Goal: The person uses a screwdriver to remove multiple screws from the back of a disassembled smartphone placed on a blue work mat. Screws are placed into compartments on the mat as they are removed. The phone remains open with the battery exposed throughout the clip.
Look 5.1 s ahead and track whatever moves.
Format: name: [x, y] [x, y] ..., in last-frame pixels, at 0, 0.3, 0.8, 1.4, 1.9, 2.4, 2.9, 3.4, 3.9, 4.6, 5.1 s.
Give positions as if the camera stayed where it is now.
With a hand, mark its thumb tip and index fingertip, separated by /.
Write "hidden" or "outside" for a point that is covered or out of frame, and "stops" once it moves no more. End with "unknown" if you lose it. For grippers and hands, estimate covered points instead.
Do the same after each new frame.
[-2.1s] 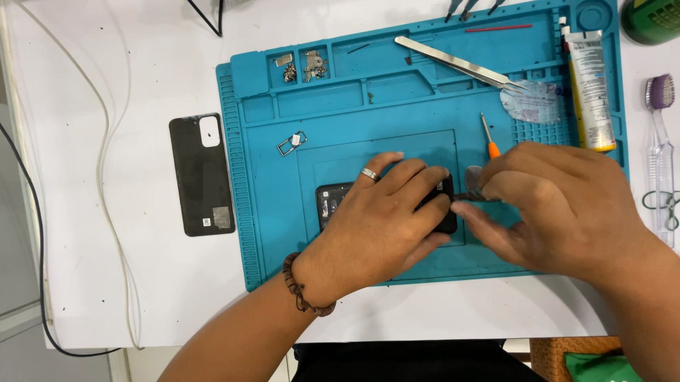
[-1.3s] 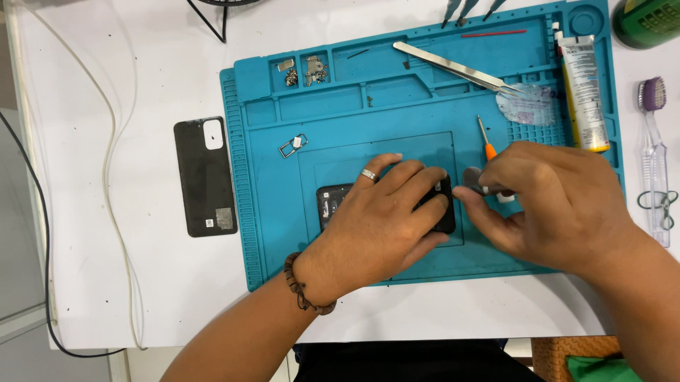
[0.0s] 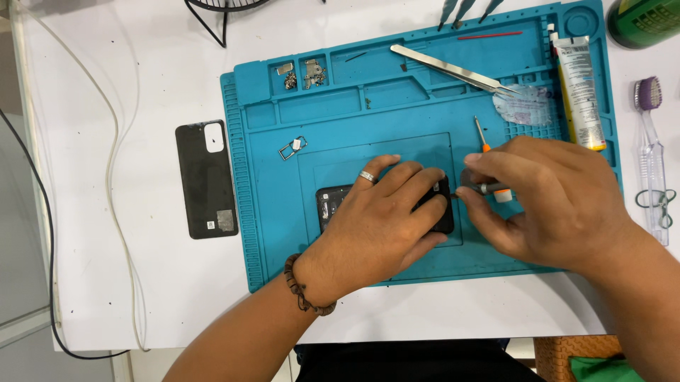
silver precision screwdriver: [490, 188] [490, 186] [491, 185] [489, 187] [486, 187] [481, 195] [490, 191] [494, 192] [503, 171] [504, 173] [499, 172]
left hand: [440, 240]/[438, 204] [441, 239]/[437, 203] [440, 239]/[438, 203] [440, 242]/[439, 202] [441, 241]/[437, 205] [444, 219]/[434, 191] [347, 92]/[353, 115] [370, 93]/[367, 93] [371, 98]/[377, 90] [375, 97]/[386, 75] [377, 97]/[385, 83]
right hand: [462, 189]/[474, 160] [462, 185]/[475, 156] [459, 184]/[473, 155] [455, 196]/[474, 161] [461, 196]/[477, 169] [467, 195]/[475, 183] [471, 196]/[477, 173] [473, 194]/[475, 176] [480, 176]/[493, 144] [476, 178]/[490, 147] [472, 176]/[487, 144]

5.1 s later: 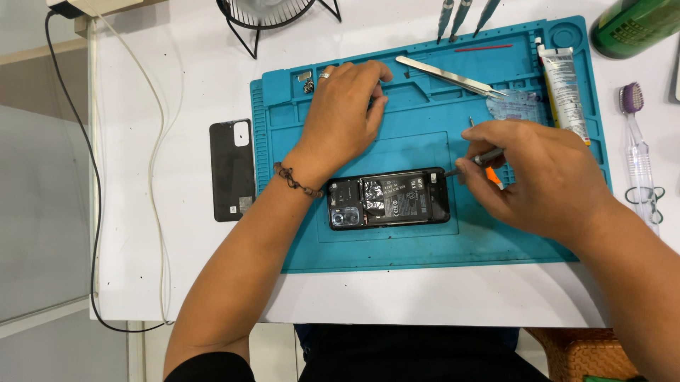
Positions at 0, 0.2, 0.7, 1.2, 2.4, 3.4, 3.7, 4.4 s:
silver precision screwdriver: [484, 158] [492, 145] [505, 157] [493, 174] [474, 181] [483, 179] [476, 179] [477, 178]
left hand: [382, 98]/[389, 85] [383, 100]/[391, 75] [400, 154]/[398, 137] [404, 156]/[395, 141] [434, 209]/[450, 178] [436, 204]/[434, 200] [435, 206]/[437, 202] [438, 221]/[440, 200]
right hand: [462, 163]/[473, 133] [475, 150]/[486, 128] [497, 169]/[550, 141] [482, 188]/[518, 190] [455, 186]/[462, 168] [465, 184]/[473, 175] [467, 187]/[475, 173] [462, 190]/[470, 169]

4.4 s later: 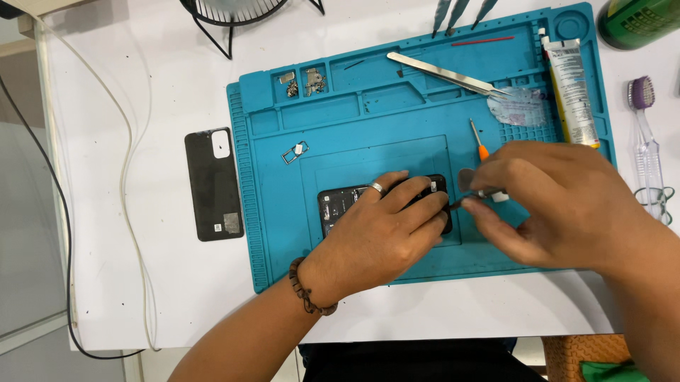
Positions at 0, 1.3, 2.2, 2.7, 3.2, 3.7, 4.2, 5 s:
right hand: [467, 207]/[476, 184] [456, 207]/[469, 181] [457, 208]/[465, 182] [465, 203]/[466, 186] [465, 201]/[467, 184] [448, 216]/[476, 186] [450, 211]/[482, 192] [466, 201]/[476, 198]

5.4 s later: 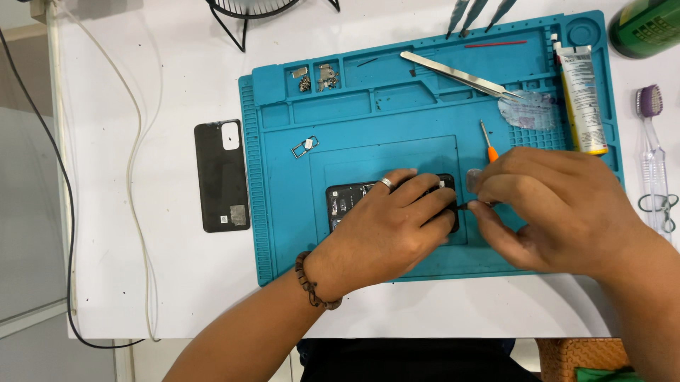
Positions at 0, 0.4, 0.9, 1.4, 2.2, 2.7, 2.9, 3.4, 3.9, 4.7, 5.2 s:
silver precision screwdriver: [483, 203] [479, 202] [478, 205] [485, 210] [508, 196] [558, 181] [552, 182] [525, 197] [488, 203] [493, 200] [493, 196]
left hand: [447, 221]/[442, 219] [444, 220]/[442, 220] [447, 255]/[446, 228] [384, 92]/[377, 103] [405, 140]/[397, 146] [429, 204]/[426, 171] [431, 207]/[424, 169] [428, 201]/[422, 170] [436, 224]/[460, 185] [439, 222]/[455, 191] [431, 222]/[429, 221]
right hand: [470, 203]/[488, 192] [469, 209]/[486, 192] [465, 211]/[485, 194] [472, 210]/[482, 202] [467, 199]/[488, 179] [537, 186]/[606, 159] [527, 188]/[599, 160] [508, 214]/[554, 195] [464, 213]/[479, 197] [467, 211]/[481, 192] [465, 209]/[485, 184]

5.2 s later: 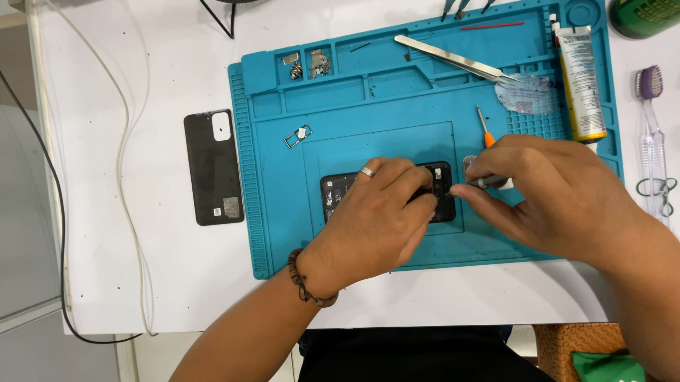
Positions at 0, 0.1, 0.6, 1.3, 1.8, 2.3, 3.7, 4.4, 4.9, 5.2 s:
silver precision screwdriver: [489, 181] [488, 181] [488, 179] [485, 185] [477, 190] [478, 187] [486, 185] [472, 193] stops
left hand: [426, 210]/[425, 209] [426, 209]/[424, 208] [424, 208]/[426, 208] [426, 207]/[428, 206] [425, 209]/[425, 209] [431, 210]/[420, 212] [439, 227]/[428, 209] stops
right hand: [461, 196]/[481, 170] [459, 195]/[481, 168] [458, 197]/[480, 166] [458, 200]/[474, 176] [455, 208]/[468, 180] [463, 192]/[468, 177] [454, 195]/[479, 172] [464, 192]/[471, 185] [461, 193]/[471, 183] [455, 199]/[473, 180]

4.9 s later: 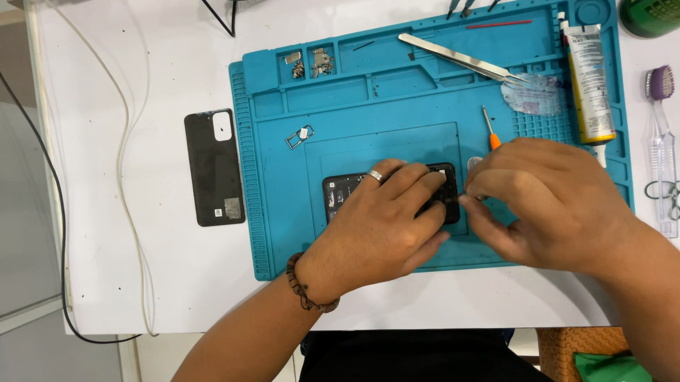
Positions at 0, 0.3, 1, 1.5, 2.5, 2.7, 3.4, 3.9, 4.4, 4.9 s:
silver precision screwdriver: [477, 197] [478, 197] [486, 192] [482, 194] [473, 201] [476, 204] [472, 205] [506, 190] [545, 171] [550, 167]
left hand: [446, 233]/[435, 211] [444, 234]/[434, 213] [442, 234]/[435, 211] [445, 234]/[439, 205] [427, 186]/[417, 180] [374, 97]/[369, 94] [357, 82]/[371, 94] [402, 108]/[398, 119] [419, 177]/[411, 148] [426, 187]/[418, 156]
right hand: [465, 196]/[477, 186] [459, 202]/[479, 183] [456, 197]/[482, 179] [453, 201]/[479, 184] [458, 210]/[473, 195] [449, 210]/[480, 195] [466, 206]/[471, 200] [465, 206]/[469, 203] [506, 189]/[576, 151] [519, 182]/[591, 150]

